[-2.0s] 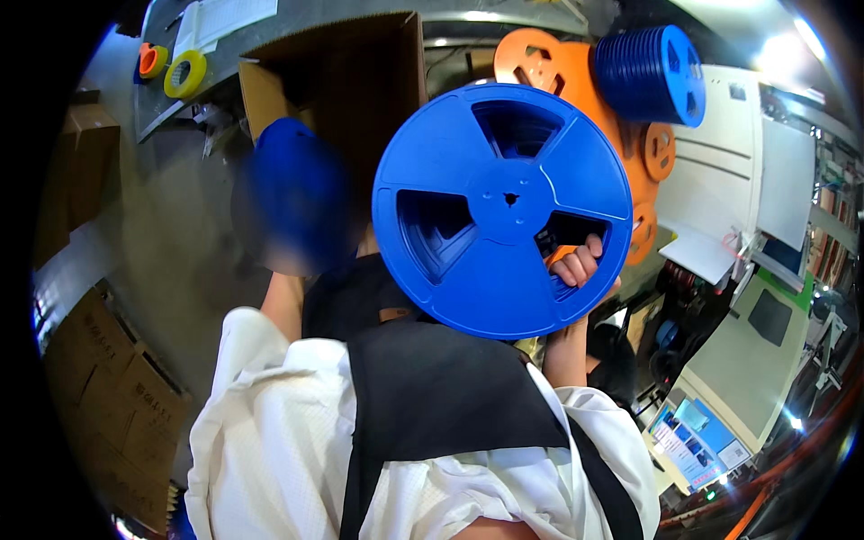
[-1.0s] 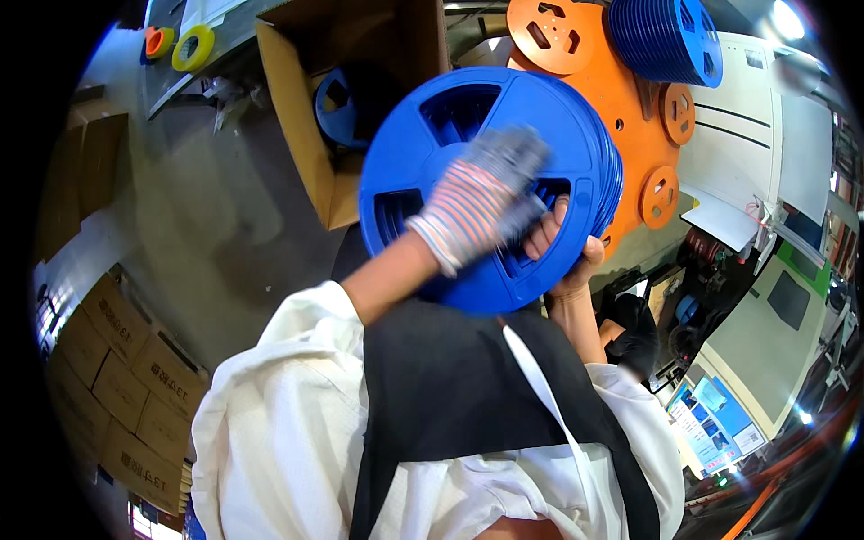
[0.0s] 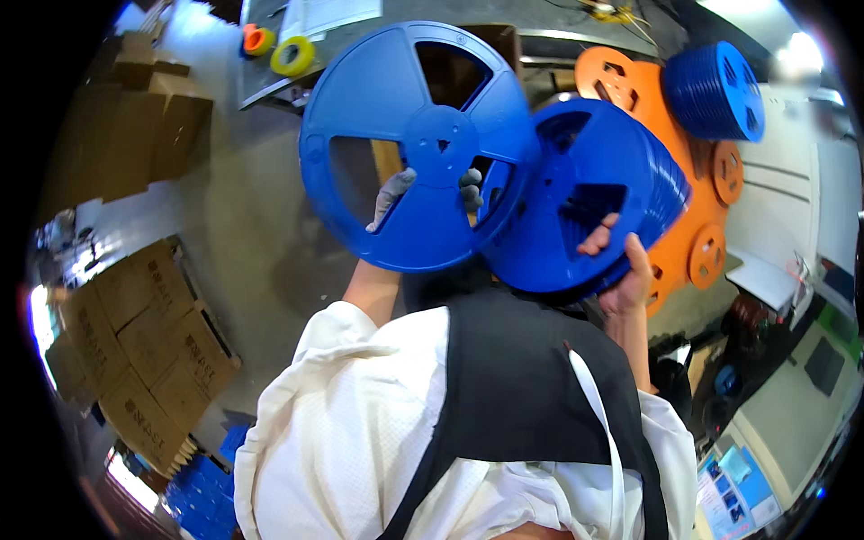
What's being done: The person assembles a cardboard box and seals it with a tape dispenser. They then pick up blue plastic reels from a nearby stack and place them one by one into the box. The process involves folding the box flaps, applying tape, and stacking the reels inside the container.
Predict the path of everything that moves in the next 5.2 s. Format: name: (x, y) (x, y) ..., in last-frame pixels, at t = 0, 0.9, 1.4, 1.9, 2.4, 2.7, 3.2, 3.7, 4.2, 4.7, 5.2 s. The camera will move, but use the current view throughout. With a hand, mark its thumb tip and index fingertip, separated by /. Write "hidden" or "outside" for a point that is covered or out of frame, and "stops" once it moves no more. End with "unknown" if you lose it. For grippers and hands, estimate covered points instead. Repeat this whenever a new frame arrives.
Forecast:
stack of blue plastic reels: (583, 197) (582, 217) hidden hidden hidden (594, 243) (579, 229) (581, 212) (636, 207) (632, 197) (605, 209)
blue plastic reel: hidden hidden hidden (449, 141) (448, 142) (417, 149) (407, 138) stops
blue plastic reel: (421, 144) (407, 158) (441, 149) (451, 144) (455, 147) (430, 157) stops
blue plastic reel: hidden hidden hidden hidden hidden hidden hidden hidden hidden (456, 129) (438, 144)
left hand: (441, 177)/(476, 159) (394, 157)/(432, 154) (405, 159)/(410, 166) (425, 144)/(404, 139) (439, 152)/(432, 157) (427, 165)/(416, 172) (425, 186)/(409, 165) (564, 199)/(563, 159) (536, 172)/(526, 149) (470, 161)/(519, 147) (400, 145)/(471, 134)
right hand: (628, 237)/(605, 219) (667, 245)/(648, 236) unknown

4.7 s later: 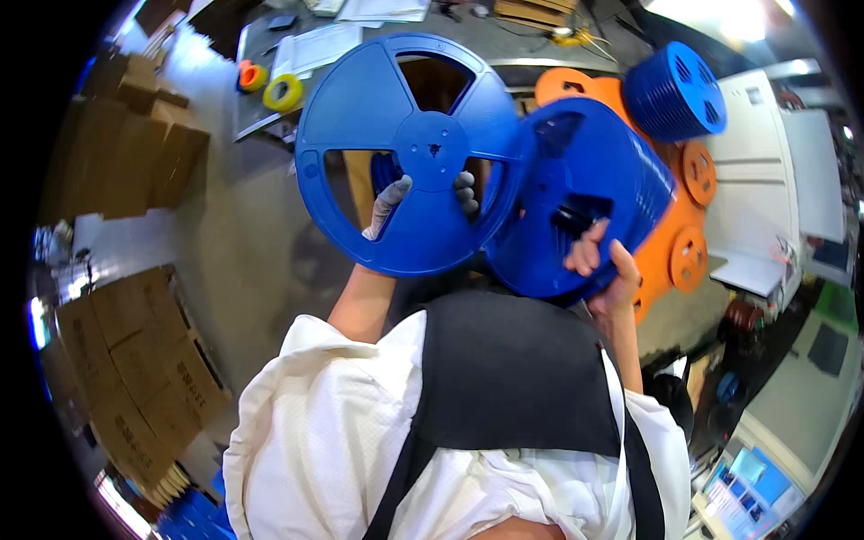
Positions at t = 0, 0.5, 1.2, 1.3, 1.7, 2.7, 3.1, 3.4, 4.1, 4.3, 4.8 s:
stack of blue plastic reels: (578, 197) (558, 215) (567, 196) (567, 196) (550, 178) (548, 214) (551, 216) (535, 184) (520, 171) (526, 164) (508, 164)
blue plastic reel: (413, 154) (401, 170) (490, 179) (497, 180) (538, 186) (404, 176) (422, 177) (406, 168) hidden hidden hidden
left hand: (420, 177)/(468, 165) (364, 170)/(426, 157) unknown
right hand: (618, 244)/(595, 232) (634, 257)/(616, 248) (644, 292)/(626, 282) (642, 292)/(625, 282) (550, 221)/(540, 205) (597, 234)/(585, 223) (593, 244)/(583, 233) (597, 241)/(586, 235) (597, 230)/(580, 228) (600, 210)/(583, 206) (541, 177)/(534, 170)

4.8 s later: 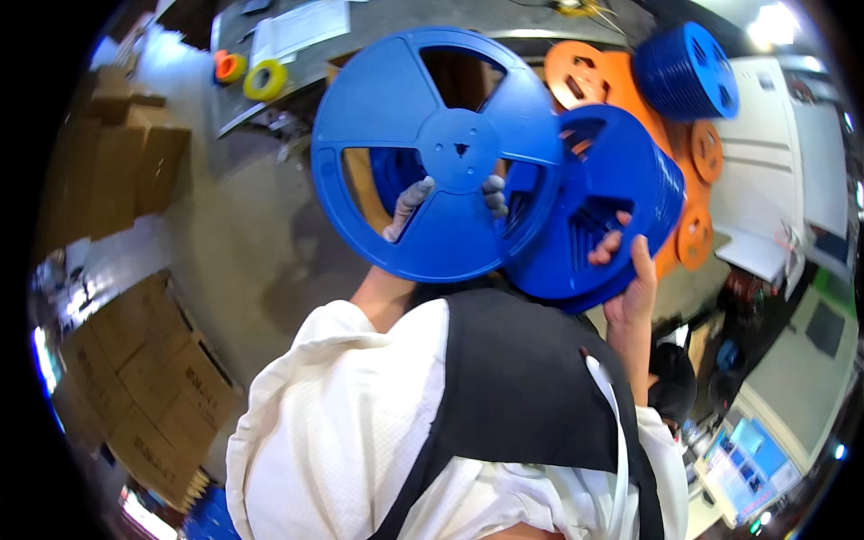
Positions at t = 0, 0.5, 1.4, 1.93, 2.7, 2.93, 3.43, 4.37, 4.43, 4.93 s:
stack of blue plastic reels: (591, 207) (595, 211) (614, 210) (587, 230) (586, 247) (585, 241) (587, 213) (594, 217) (587, 211) (584, 221)
blue plastic reel: (439, 154) (411, 159) (452, 151) (419, 176) (390, 187) (405, 178) (413, 173) (413, 173) (413, 173) hidden
left hand: (438, 175)/(489, 164) (390, 159)/(460, 152) (474, 185)/(470, 151) (431, 178)/(472, 156) (393, 195)/(406, 191) (402, 212)/(408, 202) (370, 172)/(375, 166) (517, 183)/(502, 154) (548, 211)/(522, 158) (384, 179)/(453, 152)
right hand: (639, 238)/(621, 216) (685, 262)/(652, 237) (693, 291)/(656, 255) (632, 247)/(613, 232) (637, 267)/(630, 251) (628, 273)/(625, 253) (669, 297)/(661, 264) (694, 291)/(665, 260) (682, 282)/(640, 245) (651, 240)/(627, 221)

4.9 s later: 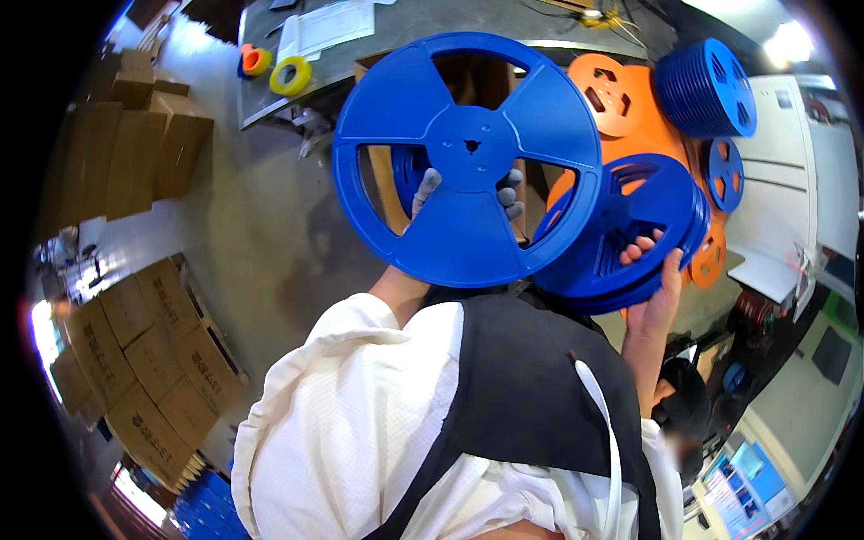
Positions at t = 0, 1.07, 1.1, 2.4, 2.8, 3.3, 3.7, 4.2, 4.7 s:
stack of blue plastic reels: (620, 231) (644, 214) (643, 214) (637, 247) (648, 220) (638, 212) (649, 215) (652, 180) (641, 238)
blue plastic reel: (467, 158) (403, 139) (413, 138) hidden hidden hidden hidden hidden hidden
left hand: (444, 170)/(507, 153) (421, 164)/(441, 147) (433, 165)/(451, 147) unknown
right hand: (681, 252)/(658, 234) (719, 319)/(705, 272) (719, 317)/(704, 269) (699, 304)/(679, 272) (709, 329)/(702, 294) (711, 316)/(701, 282) (710, 289)/(682, 240) (653, 279)/(669, 246) (705, 308)/(696, 282)

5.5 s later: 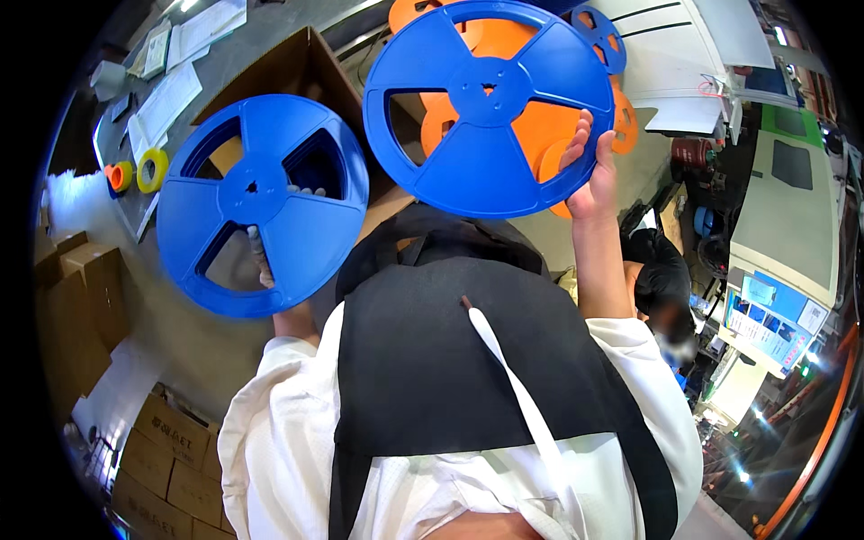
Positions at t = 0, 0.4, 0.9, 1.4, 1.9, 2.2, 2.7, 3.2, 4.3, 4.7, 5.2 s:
stack of blue plastic reels: (489, 104) (458, 72) (344, 123) (318, 147) (364, 144) (376, 129) (361, 134) (341, 108) (335, 93) (319, 113) (343, 149)
blue plastic reel: hidden hidden hidden hidden hidden hidden (314, 157) (314, 157) (341, 150) (349, 144) (357, 137)
right hand: (615, 134)/(588, 113) (485, 128)/(472, 91) (318, 293)/(280, 222) (309, 276)/(272, 225) (422, 162)/(411, 161) (449, 141)/(435, 148) (439, 115)/(414, 128) (366, 119)/(363, 118) (367, 102)/(370, 100) (349, 115)/(348, 115) (360, 165)/(364, 166)

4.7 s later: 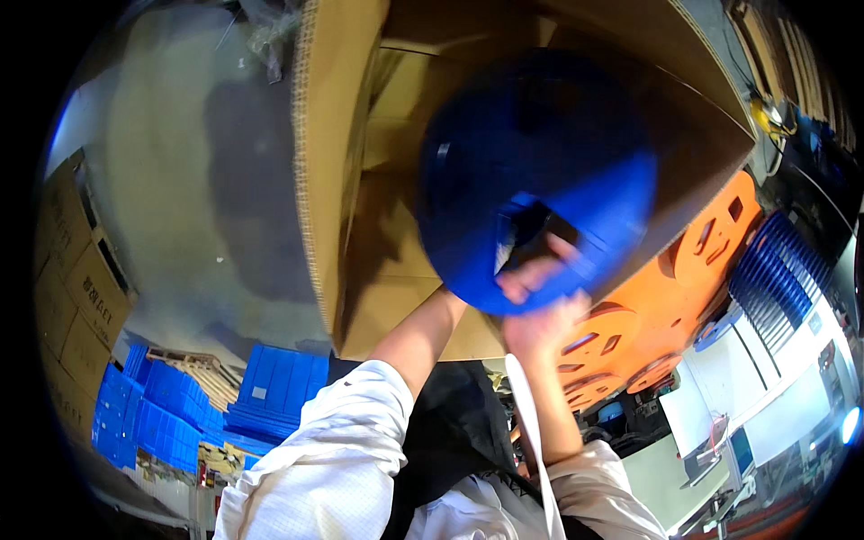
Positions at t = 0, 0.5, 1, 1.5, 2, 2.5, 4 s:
stack of blue plastic reels: (536, 185) (468, 161) (475, 174) hidden hidden hidden hidden
stack of blue plastic reels: (786, 281) (786, 281) (786, 281) (787, 281) (778, 278) (731, 401) (640, 500)
left hand: (505, 245)/(495, 231) (433, 302)/(426, 284) (379, 298)/(377, 279) (414, 367)/(402, 352) (442, 375)/(431, 357) (429, 386)/(418, 353) outside
right hand: (565, 269)/(557, 240) (462, 203)/(463, 205) (657, 326)/(660, 310) (796, 253)/(788, 252) (754, 253)/(754, 248) (732, 453)/(730, 439) outside

